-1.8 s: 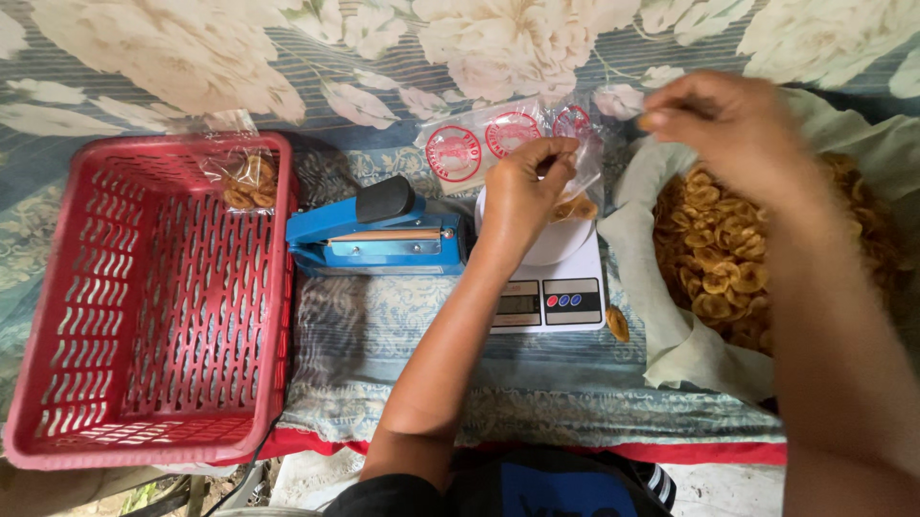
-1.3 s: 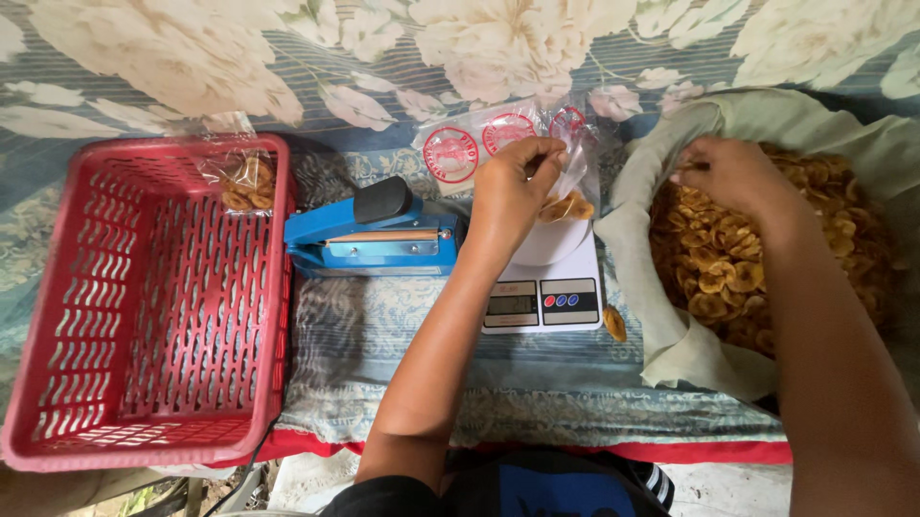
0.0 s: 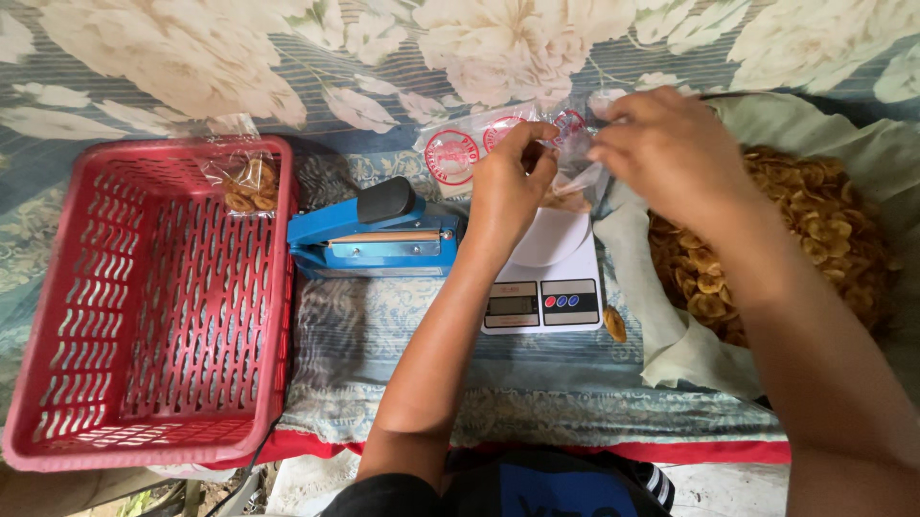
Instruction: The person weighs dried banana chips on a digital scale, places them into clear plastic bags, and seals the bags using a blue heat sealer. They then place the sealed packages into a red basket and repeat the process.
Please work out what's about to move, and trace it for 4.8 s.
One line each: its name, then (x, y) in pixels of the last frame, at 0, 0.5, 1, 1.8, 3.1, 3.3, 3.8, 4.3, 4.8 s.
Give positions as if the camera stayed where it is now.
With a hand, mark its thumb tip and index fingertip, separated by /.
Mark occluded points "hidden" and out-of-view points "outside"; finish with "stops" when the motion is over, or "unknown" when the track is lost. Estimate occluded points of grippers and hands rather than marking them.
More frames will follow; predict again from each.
clear plastic bag of banana chips: (574, 175) (575, 175) (578, 175) (579, 176) (577, 176) (576, 176) (573, 177) (564, 161) (564, 150)
banana chip: hidden hidden hidden hidden (687, 134) (615, 146) (577, 144) hidden hidden
left hand: (553, 152)/(551, 131) (551, 157)/(551, 137) (556, 161)/(557, 138) (555, 158)/(556, 138) (557, 157)/(557, 139) (557, 156)/(557, 140) (554, 158)/(557, 139) (537, 141)/(539, 121) (539, 125)/(538, 107)
right hand: (595, 154)/(603, 140) (714, 160)/(728, 145) (669, 134)/(654, 127) (702, 164)/(701, 161) (705, 137)/(715, 129) (633, 151)/(632, 118) (587, 143)/(576, 113) (614, 169)/(606, 147) (602, 136)/(605, 138)

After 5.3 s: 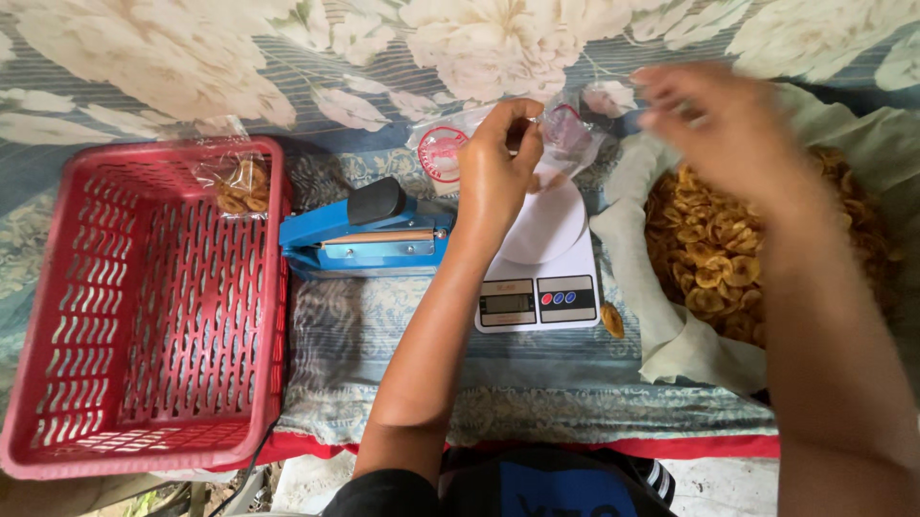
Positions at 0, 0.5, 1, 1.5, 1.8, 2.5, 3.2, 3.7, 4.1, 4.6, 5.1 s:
left hand: (537, 133)/(538, 113) (548, 146)/(542, 128) (547, 149)/(545, 128) (545, 157)/(540, 131) (542, 158)/(541, 127) (539, 157)/(543, 125) (537, 143)/(536, 117) stops
right hand: (640, 120)/(636, 90) (708, 176)/(736, 144) (700, 190)/(708, 146) (705, 195)/(732, 162) (698, 186)/(691, 177) (690, 221)/(709, 196) (567, 159)/(568, 137) (587, 138)/(594, 122) (677, 215)/(690, 200) (616, 136)/(614, 123) (584, 140)/(572, 121)

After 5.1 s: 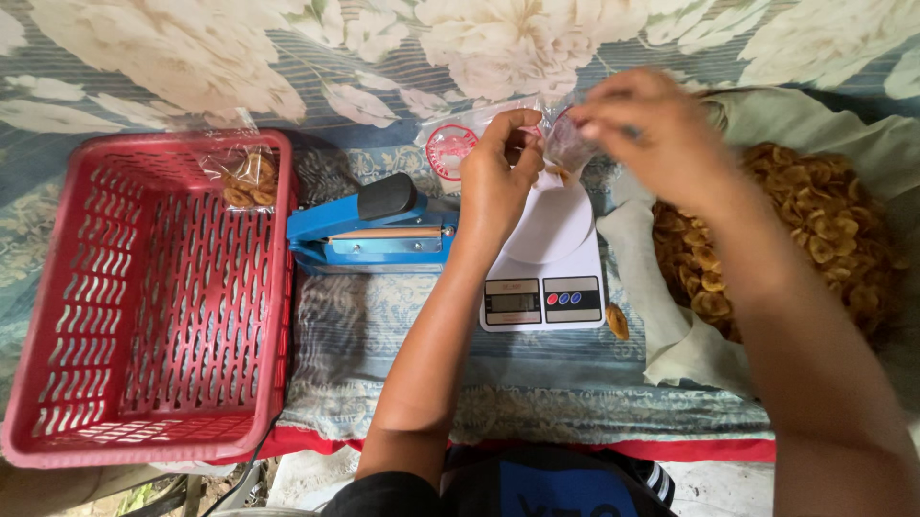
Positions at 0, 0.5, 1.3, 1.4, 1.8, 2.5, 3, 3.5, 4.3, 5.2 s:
right hand: (587, 139)/(576, 120) (682, 217)/(689, 193) (708, 202)/(706, 186) (703, 217)/(707, 195) (717, 177)/(723, 175) (561, 152)/(568, 146) (693, 154)/(687, 158) (694, 161)/(695, 153) (673, 142)/(681, 142) (640, 127)/(635, 119)

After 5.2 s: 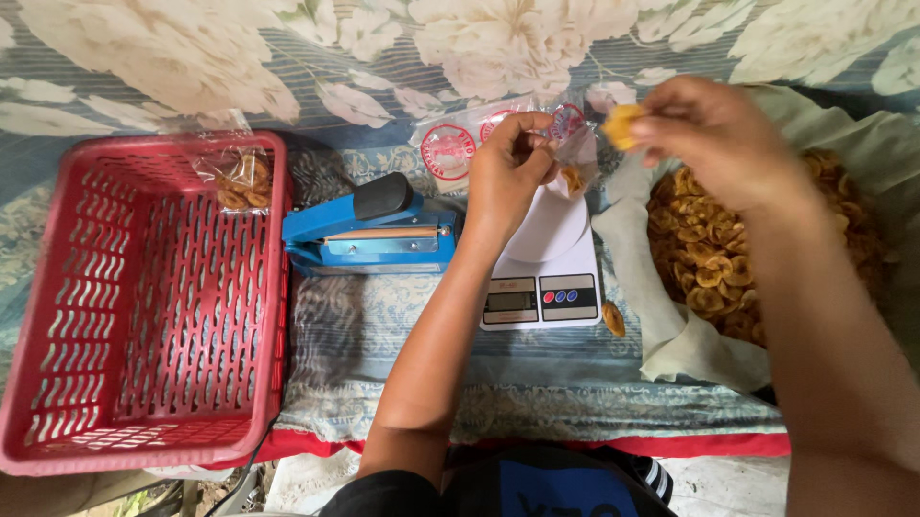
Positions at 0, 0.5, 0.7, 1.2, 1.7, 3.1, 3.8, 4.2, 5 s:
clear plastic bag of banana chips: (569, 161) (560, 167) (561, 166) (552, 145) (571, 149) (554, 160) (558, 158) (560, 163) (554, 168)
banana chip: (622, 126) (562, 167) (566, 159) hidden hidden hidden hidden hidden hidden
left hand: (550, 147)/(550, 125) (544, 141)/(538, 116) (544, 151)/(541, 121) (538, 126)/(527, 98) (514, 142)/(495, 113) (541, 175)/(543, 147) (543, 186)/(534, 147) (550, 198)/(534, 151) (544, 188)/(538, 166)
right hand: (642, 128)/(637, 120) (573, 170)/(582, 153) (582, 165)/(591, 150) (560, 142)/(567, 126) (601, 114)/(601, 106) (577, 171)/(574, 166) (591, 157)/(583, 149) (570, 197)/(569, 160) (586, 156)/(574, 145)

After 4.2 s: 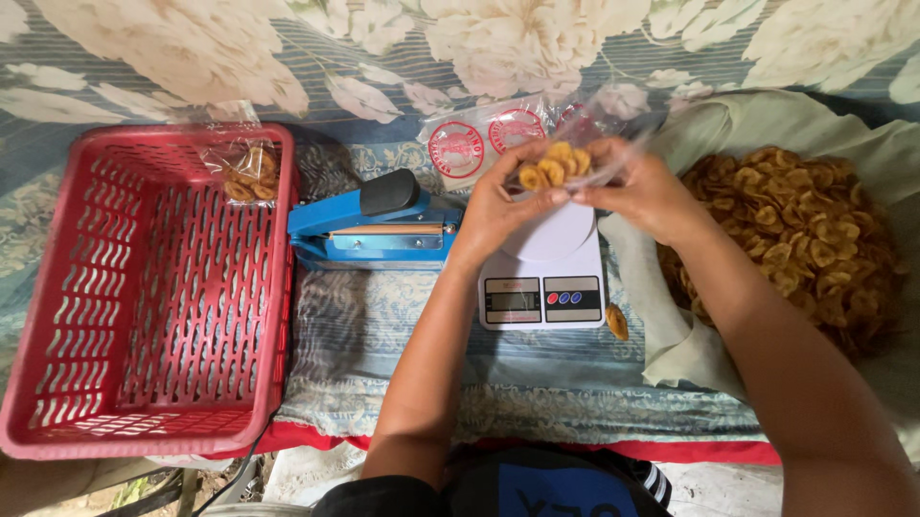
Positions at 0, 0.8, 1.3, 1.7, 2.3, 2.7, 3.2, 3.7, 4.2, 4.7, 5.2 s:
clear plastic bag of banana chips: (566, 162) (561, 167) (561, 161) (558, 168) (562, 164) (550, 146) (591, 163) (595, 126) (568, 137) (574, 141) (573, 151)
left hand: (555, 198)/(541, 150) (550, 188)/(544, 165) (561, 184)/(555, 158) (549, 184)/(546, 160) (545, 171)/(547, 146) (533, 144)/(539, 131) (582, 202)/(577, 111) (574, 169)/(562, 122) (548, 152)/(539, 138) (553, 160)/(542, 137) (555, 158)/(549, 152)
right hand: (576, 197)/(576, 159) (593, 156)/(582, 144) (562, 195)/(566, 172) (579, 176)/(577, 169) (578, 174)/(574, 169) (581, 189)/(581, 142) (579, 191)/(567, 162) (608, 152)/(617, 144) (596, 150)/(591, 152) (596, 162)/(596, 138) (591, 162)/(585, 161)

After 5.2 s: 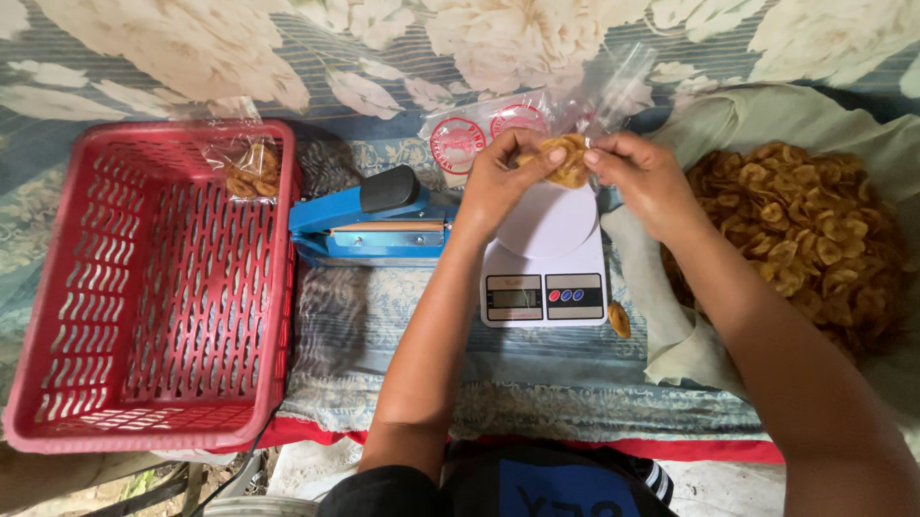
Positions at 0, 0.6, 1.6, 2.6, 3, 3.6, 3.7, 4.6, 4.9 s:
clear plastic bag of banana chips: (574, 148) (543, 192) (538, 200) (540, 204) (540, 204) (545, 198) (552, 195) (574, 166) (577, 165)
left hand: (555, 155)/(549, 149) (515, 216)/(520, 170) (527, 205)/(527, 154) (538, 271)/(531, 205) (545, 278)/(536, 206) (542, 213)/(540, 201) (548, 200)/(544, 189) (559, 149)/(554, 141) (566, 148)/(560, 146)
right hand: (591, 159)/(585, 158) (575, 194)/(573, 182) (651, 161)/(641, 143) (687, 212)/(682, 192) (698, 193)/(695, 166) (682, 227)/(677, 215) (686, 212)/(680, 202) (622, 172)/(612, 152) (674, 229)/(680, 218)

